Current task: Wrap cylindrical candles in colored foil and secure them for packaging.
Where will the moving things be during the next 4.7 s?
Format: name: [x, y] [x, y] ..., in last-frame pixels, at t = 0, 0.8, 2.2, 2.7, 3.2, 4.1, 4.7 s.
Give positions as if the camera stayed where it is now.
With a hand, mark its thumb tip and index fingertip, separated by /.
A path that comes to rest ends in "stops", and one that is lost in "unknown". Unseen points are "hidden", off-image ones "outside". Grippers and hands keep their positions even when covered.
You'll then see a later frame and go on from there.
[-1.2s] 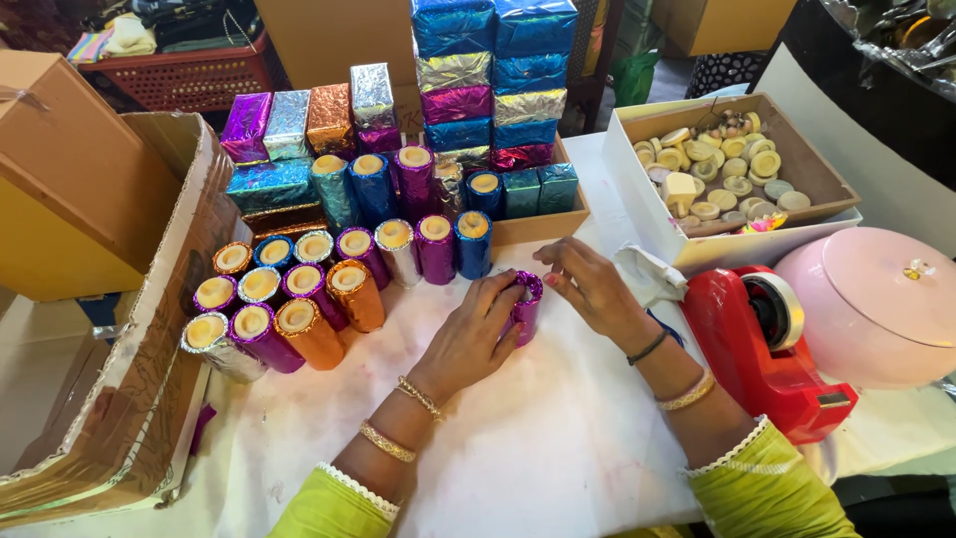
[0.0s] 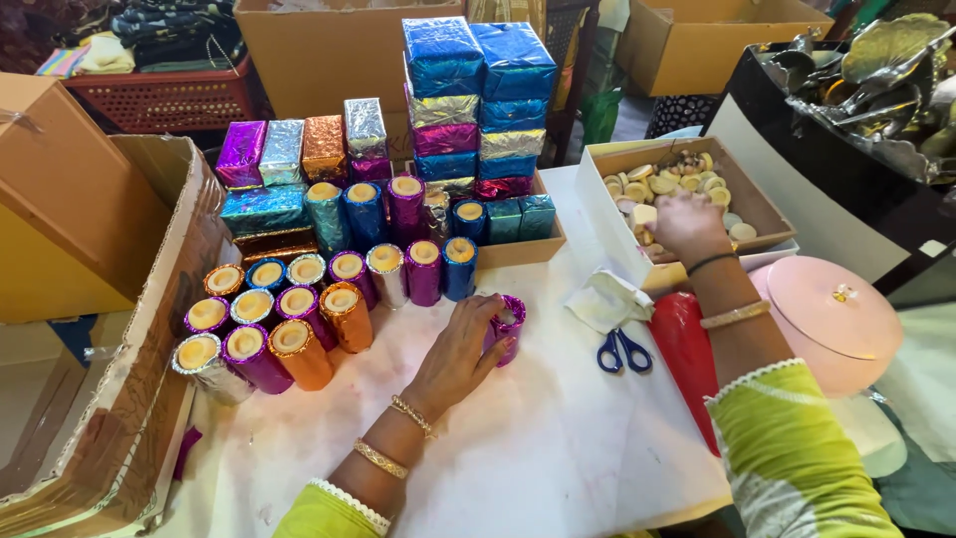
purple foil-wrapped cylindrical candle: [508, 329] [502, 331] [496, 333] [499, 327] [506, 324] [431, 308] [432, 303]
small round cream disc: hidden hidden [505, 302] [505, 303] [511, 306] [427, 289] [427, 285]
left hand: [509, 344]/[502, 304] [504, 340]/[498, 304] [504, 334]/[492, 294] [507, 333]/[490, 290] [513, 338]/[491, 288] [450, 314]/[409, 267] [449, 306]/[420, 260]
right hand: [645, 221]/[668, 204] [645, 250]/[667, 241] [504, 319]/[501, 293] [516, 317]/[501, 286] [542, 296]/[524, 267] [553, 287]/[528, 281] [562, 284]/[537, 280]

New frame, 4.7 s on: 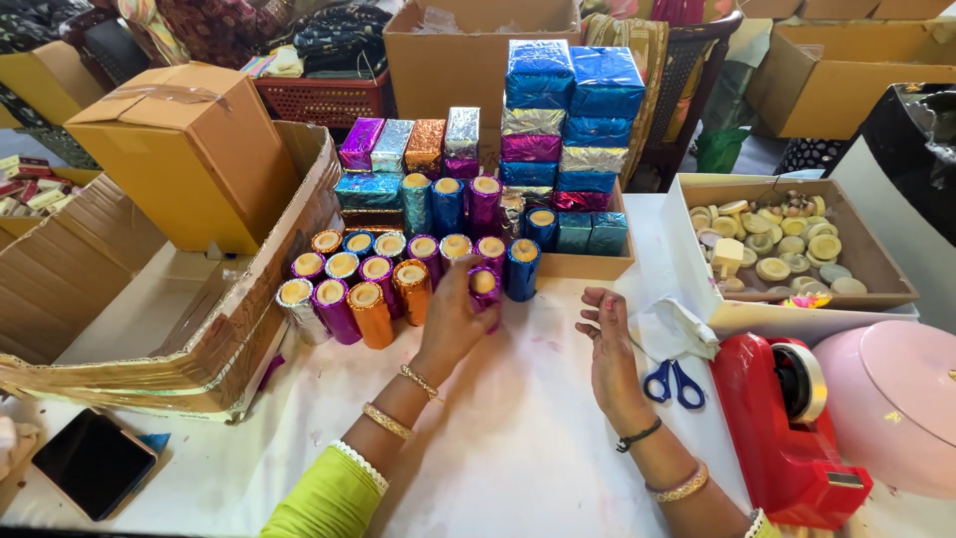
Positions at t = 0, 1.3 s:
purple foil-wrapped cylindrical candle: [484, 297] [556, 283]
left hand: [500, 304]/[480, 258] [560, 267]/[580, 244]

